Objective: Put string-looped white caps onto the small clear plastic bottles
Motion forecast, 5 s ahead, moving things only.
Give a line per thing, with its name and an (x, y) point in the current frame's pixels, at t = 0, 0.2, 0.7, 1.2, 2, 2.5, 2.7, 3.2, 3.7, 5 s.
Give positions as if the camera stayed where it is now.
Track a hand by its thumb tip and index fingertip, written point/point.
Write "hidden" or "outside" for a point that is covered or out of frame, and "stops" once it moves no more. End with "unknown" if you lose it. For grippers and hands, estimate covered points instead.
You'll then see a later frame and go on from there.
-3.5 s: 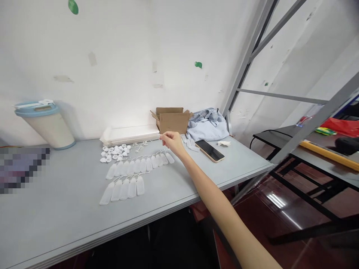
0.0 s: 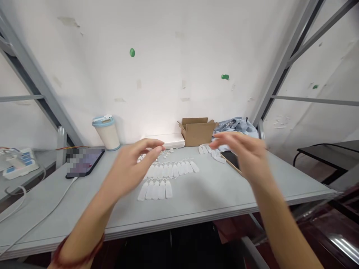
small clear plastic bottle: hidden hidden hidden (214, 154) (199, 150) (186, 156) (183, 157) (183, 157) (183, 158) (188, 158)
white cap with string loop: hidden hidden hidden hidden (166, 153) (177, 151) (177, 153) (178, 153) (180, 155) (187, 149)
right hand: (221, 138)/(212, 140) (205, 143)/(201, 143) (214, 150)/(212, 148) (220, 158)/(218, 158) (197, 155)/(196, 153) (185, 158)/(184, 155) (181, 161)/(181, 157) (181, 160)/(180, 157) (181, 162)/(179, 156) (185, 153)/(188, 153)

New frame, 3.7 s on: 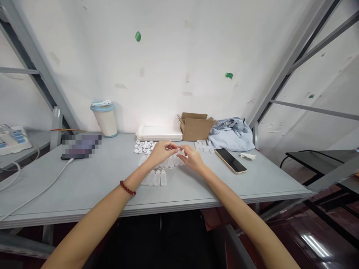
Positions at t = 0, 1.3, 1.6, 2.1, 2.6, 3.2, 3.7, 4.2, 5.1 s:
small clear plastic bottle: (179, 152) (184, 152) (182, 152) (178, 159) (171, 177) stops
small clear plastic bottle: hidden hidden hidden hidden hidden hidden hidden (195, 148) (182, 147)
white cap with string loop: (177, 148) (184, 143) (182, 145) (178, 151) (172, 169) (168, 169) stops
left hand: (178, 150)/(178, 150) (180, 156)/(182, 151) (181, 159)/(183, 146) (182, 167)/(180, 156) (172, 187)/(171, 172) (172, 186)/(167, 172) (164, 150)/(168, 151) (159, 149)/(165, 149) (169, 149)/(176, 146)
right hand: (177, 155)/(176, 149) (182, 146)/(185, 147) (180, 149)/(183, 149) (178, 154)/(181, 157) (181, 155)/(183, 162) (190, 145)/(190, 149) (207, 145)/(203, 140) (191, 149)/(192, 148) (183, 148)/(182, 146)

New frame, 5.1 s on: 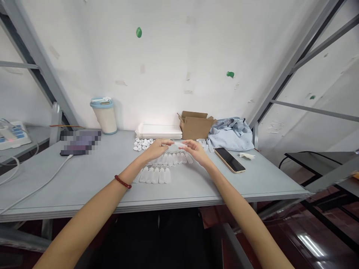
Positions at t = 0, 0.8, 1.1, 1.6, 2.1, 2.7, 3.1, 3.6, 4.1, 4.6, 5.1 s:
small clear plastic bottle: (182, 145) (181, 144) (180, 145) (178, 149) (179, 147) (180, 149) (181, 153) (175, 177) stops
white cap with string loop: (171, 143) (176, 142) (176, 141) (175, 144) (177, 142) (180, 141) (180, 147) (175, 169) (174, 169) stops
left hand: (168, 147)/(176, 144) (175, 148)/(180, 143) (175, 145)/(178, 142) (179, 148)/(178, 150) (180, 149)/(177, 147) (180, 154)/(180, 146) (181, 157)/(183, 148) (180, 189)/(179, 176) (176, 184)/(175, 174) (160, 141)/(163, 143) (158, 141)/(163, 143)
right hand: (182, 146)/(182, 144) (183, 145)/(181, 142) (180, 150)/(179, 146) (177, 155)/(177, 150) (179, 149)/(177, 150) (181, 148)/(176, 148) (181, 150)/(175, 149) (181, 164)/(181, 170) (185, 151)/(184, 154) (204, 144)/(201, 140) (203, 148)/(200, 143)

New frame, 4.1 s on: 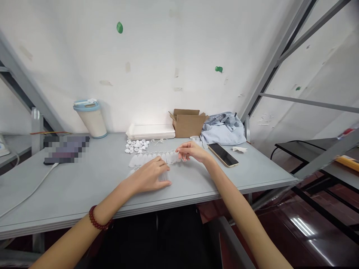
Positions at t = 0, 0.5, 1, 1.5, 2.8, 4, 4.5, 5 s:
small clear plastic bottle: hidden hidden hidden (198, 144) (172, 148) stops
white cap with string loop: hidden hidden hidden (153, 138) (167, 145) stops
left hand: (171, 183)/(170, 174) (152, 141)/(156, 143) (151, 141)/(156, 143) (151, 138)/(154, 138) (169, 146)/(169, 146) (171, 145)/(173, 148) (171, 147)/(172, 149) (170, 144)/(170, 144)
right hand: (178, 150)/(177, 153) (197, 141)/(194, 138) (197, 145)/(194, 140) (197, 148)/(197, 142) (172, 148)/(176, 147) (174, 144)/(173, 145) (173, 146)/(171, 145) (169, 149)/(169, 146)

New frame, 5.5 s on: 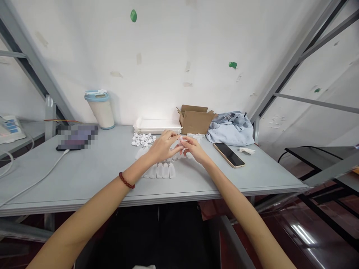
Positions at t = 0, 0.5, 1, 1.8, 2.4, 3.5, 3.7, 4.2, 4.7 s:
small clear plastic bottle: (182, 146) (183, 151) (181, 169) hidden hidden hidden hidden hidden hidden
small clear plastic bottle: hidden hidden hidden hidden (198, 139) (188, 141) (186, 141) stops
white cap with string loop: (181, 138) (182, 144) (181, 162) hidden hidden hidden hidden hidden hidden
left hand: (181, 146)/(182, 139) (185, 155)/(185, 148) (185, 181)/(181, 171) (178, 152)/(173, 155) (159, 141)/(163, 142) (171, 139)/(174, 144) (172, 139)/(175, 143) (174, 139)/(177, 144) (175, 139)/(177, 143)
right hand: (180, 140)/(177, 141) (182, 146)/(182, 150) (185, 167)/(185, 170) (183, 167)/(179, 169) (199, 141)/(196, 137) (188, 143)/(191, 137) (188, 144)/(189, 138) stops

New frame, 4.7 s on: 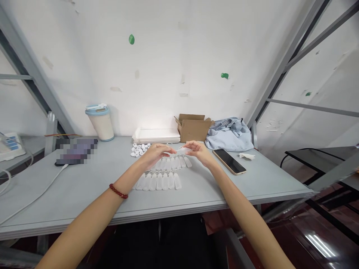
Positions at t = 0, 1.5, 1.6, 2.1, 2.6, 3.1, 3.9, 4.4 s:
small clear plastic bottle: (185, 151) (182, 150) (183, 151) (182, 151) (178, 153) (178, 154) (180, 154) (184, 171)
white cap with string loop: (176, 152) (175, 151) (176, 151) (175, 152) (174, 150) (175, 152) (179, 149) (183, 163)
left hand: (173, 148)/(175, 153) (171, 146)/(174, 150) (172, 147)/(175, 151) (172, 148)/(174, 152) (179, 153)/(178, 151) (179, 155)/(178, 156) (178, 156)/(179, 152) (184, 179)/(182, 169)
right hand: (185, 153)/(186, 147) (185, 155)/(184, 148) (185, 154)/(185, 147) (186, 154)/(184, 147) (184, 157)/(180, 152) (180, 158)/(178, 152) (179, 152)/(175, 150) (185, 168)/(184, 171)

